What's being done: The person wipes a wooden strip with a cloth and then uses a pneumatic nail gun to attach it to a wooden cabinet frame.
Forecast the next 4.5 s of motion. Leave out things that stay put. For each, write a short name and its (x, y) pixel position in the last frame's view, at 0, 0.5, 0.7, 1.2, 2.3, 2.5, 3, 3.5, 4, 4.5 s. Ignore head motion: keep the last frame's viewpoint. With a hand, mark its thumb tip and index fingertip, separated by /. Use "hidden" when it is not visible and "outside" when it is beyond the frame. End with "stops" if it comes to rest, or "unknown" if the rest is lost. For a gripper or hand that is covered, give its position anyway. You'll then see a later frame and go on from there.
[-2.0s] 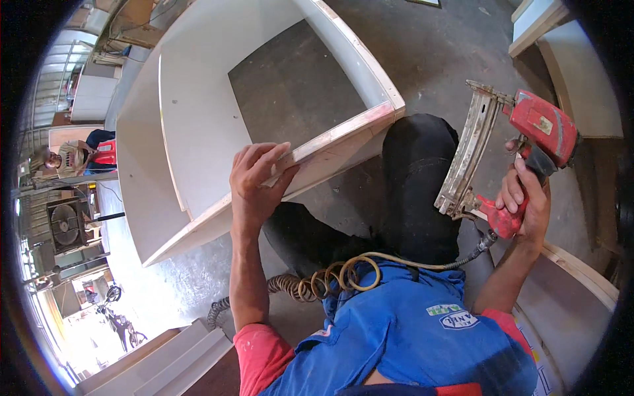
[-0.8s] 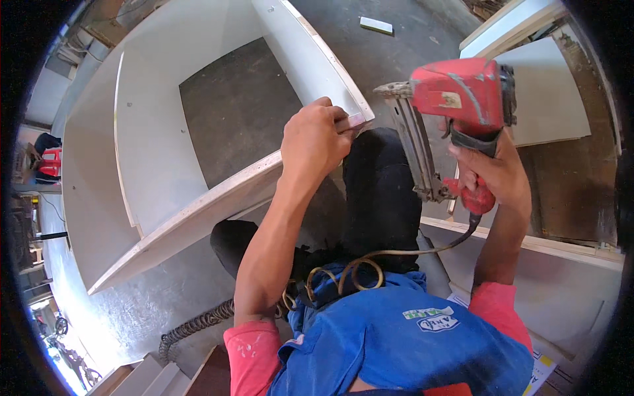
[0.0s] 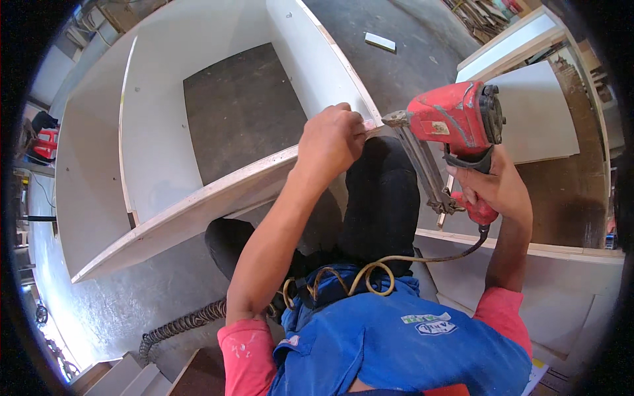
red pneumatic nail gun: (451, 139) (452, 137) (449, 131) (432, 120) (428, 110) (427, 110) (426, 109) (426, 110) (423, 108) (437, 99)
right hand: (451, 171)/(457, 151) (452, 165)/(457, 147) (450, 164)/(454, 146) (439, 151)/(437, 133) (448, 137)/(442, 118) (447, 136)/(443, 116) (447, 137)/(445, 116) (445, 141)/(437, 122) (441, 132)/(432, 109) (451, 130)/(451, 123)

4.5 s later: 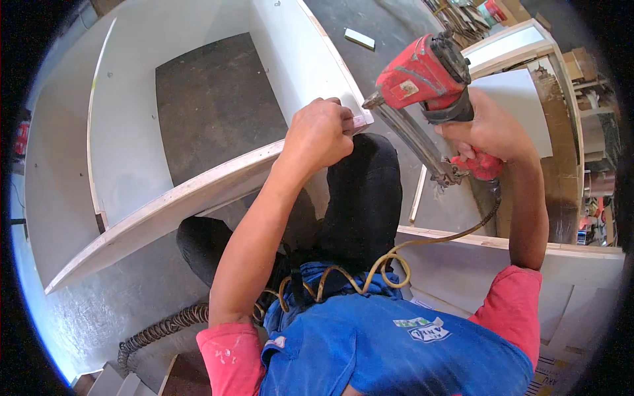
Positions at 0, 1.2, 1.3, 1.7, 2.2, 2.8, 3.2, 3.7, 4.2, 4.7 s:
red pneumatic nail gun: (428, 99) (419, 115) (413, 113) (436, 121) (412, 167) (411, 157) (412, 154) (414, 149) (417, 143) (412, 143)
left hand: (347, 128)/(347, 126) (327, 140)/(321, 129) (324, 140)/(319, 129) (317, 140)/(307, 130) (234, 179)/(225, 164) (183, 203)/(168, 194) (142, 223)/(127, 215) (154, 220)/(140, 209) (207, 185)/(191, 180) (207, 189)/(193, 178)
right hand: (440, 129)/(439, 123) (430, 141)/(423, 119) (427, 139)/(420, 115) (436, 138)/(426, 125) (425, 169)/(416, 158) (421, 162)/(412, 153) (424, 160)/(415, 154) (423, 158)/(414, 152) (426, 153)/(417, 149) (423, 154)/(424, 172)

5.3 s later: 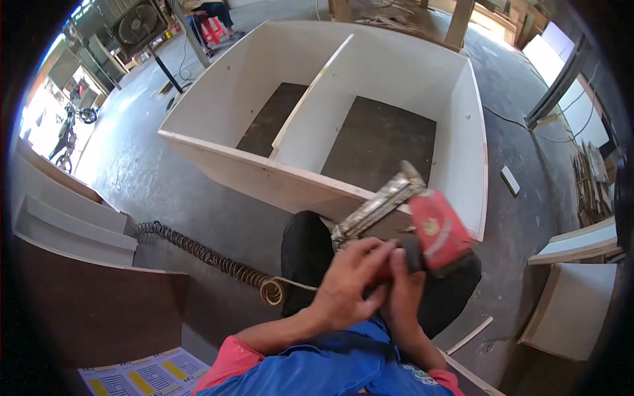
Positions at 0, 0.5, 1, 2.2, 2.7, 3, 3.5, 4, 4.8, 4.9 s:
red pneumatic nail gun: (411, 226) (268, 226) (238, 278) (269, 284) stops
left hand: (382, 287)/(392, 245) (281, 262)/(277, 245) (248, 291)/(240, 285) (292, 149)/(291, 130) (364, 170)/(361, 156) (364, 168)/(360, 155) (343, 177)/(342, 162) (345, 188)/(344, 187) (358, 190)/(354, 192) (350, 184)/(346, 186)
right hand: (399, 253)/(389, 250) (308, 250)/(316, 229) (373, 212)/(383, 202) (374, 210)/(388, 202) (396, 180)/(397, 202) (395, 182)/(397, 203) (380, 203)/(380, 217) (382, 217)/(385, 224) (395, 213)/(392, 224) (391, 212)/(388, 222)

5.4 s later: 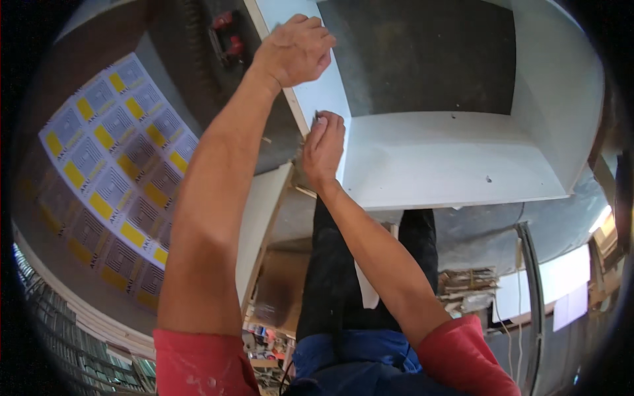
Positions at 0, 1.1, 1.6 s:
left hand: (324, 48)/(325, 44) (267, 4)/(254, 10) (264, 3)/(254, 7)

